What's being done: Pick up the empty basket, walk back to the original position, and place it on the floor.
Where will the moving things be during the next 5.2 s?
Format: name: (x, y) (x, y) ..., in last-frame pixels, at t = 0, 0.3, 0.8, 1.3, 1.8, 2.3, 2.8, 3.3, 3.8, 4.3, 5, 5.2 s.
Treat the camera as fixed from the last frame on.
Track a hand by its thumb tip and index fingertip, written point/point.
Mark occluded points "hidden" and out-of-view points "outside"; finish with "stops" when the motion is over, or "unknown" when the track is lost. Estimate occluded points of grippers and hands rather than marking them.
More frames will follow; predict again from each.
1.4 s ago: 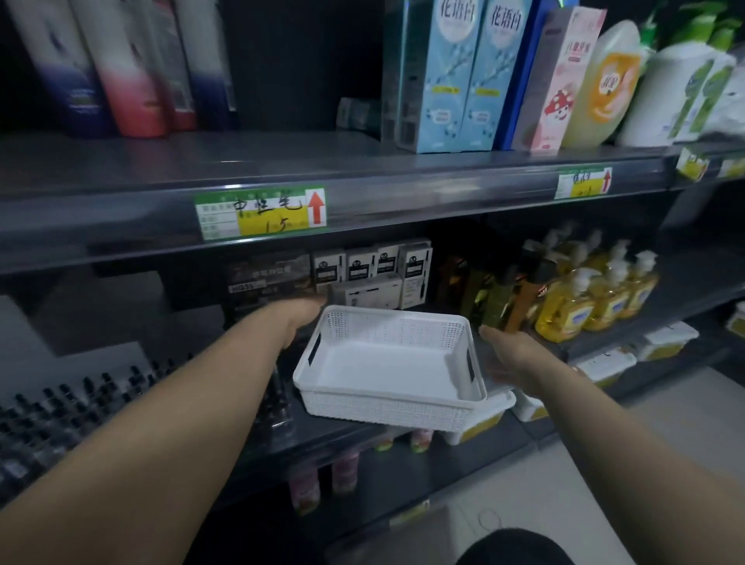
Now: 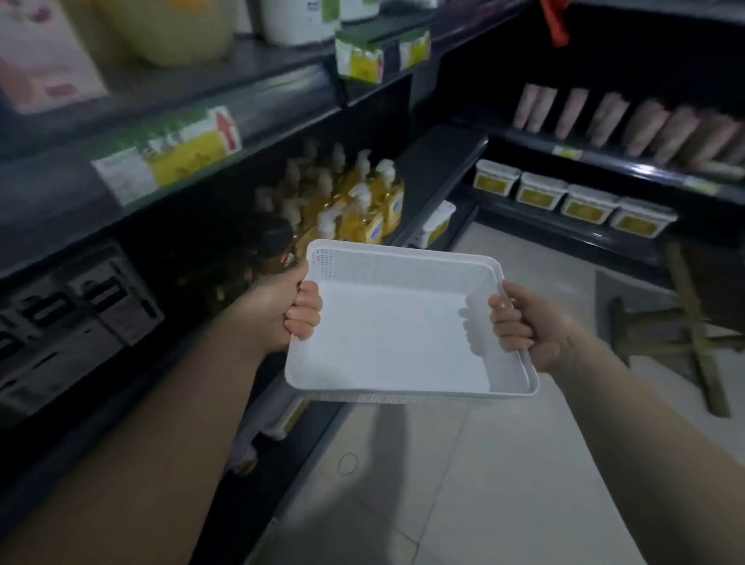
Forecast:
white plastic basket: (407, 323) (533, 284) outside hidden hidden hidden hidden hidden hidden hidden hidden hidden
left hand: (307, 260)/(300, 290) (420, 203)/(418, 226) outside unknown
right hand: (514, 289)/(503, 303) (648, 253)/(658, 272) unknown

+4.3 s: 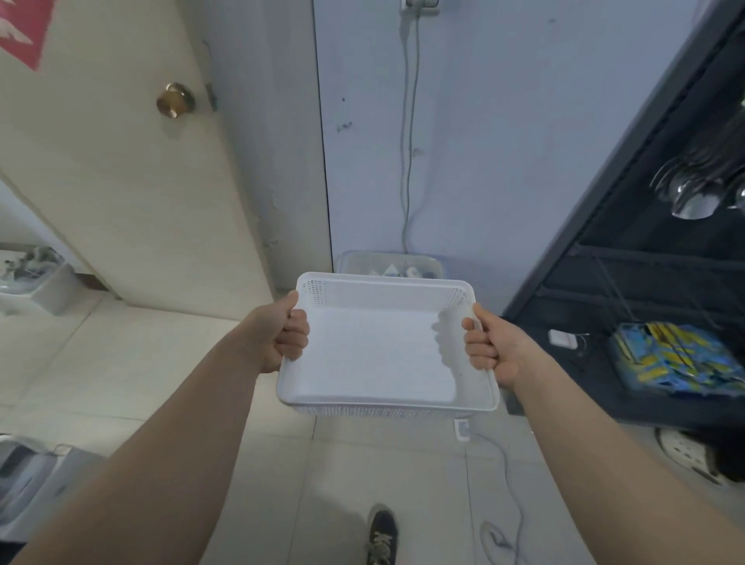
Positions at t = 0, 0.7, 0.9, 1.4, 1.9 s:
white plastic basket: (388, 344) (393, 247) (393, 237) (395, 259) (396, 266)
left hand: (298, 293)/(288, 317) (340, 215)/(339, 225) (348, 210)/(347, 218) (358, 238)/(359, 245) (361, 248)/(363, 255)
right hand: (472, 306)/(469, 325) (446, 232)/(443, 240) (442, 227)/(437, 235) (433, 248)/(429, 255) (430, 253)/(426, 261)

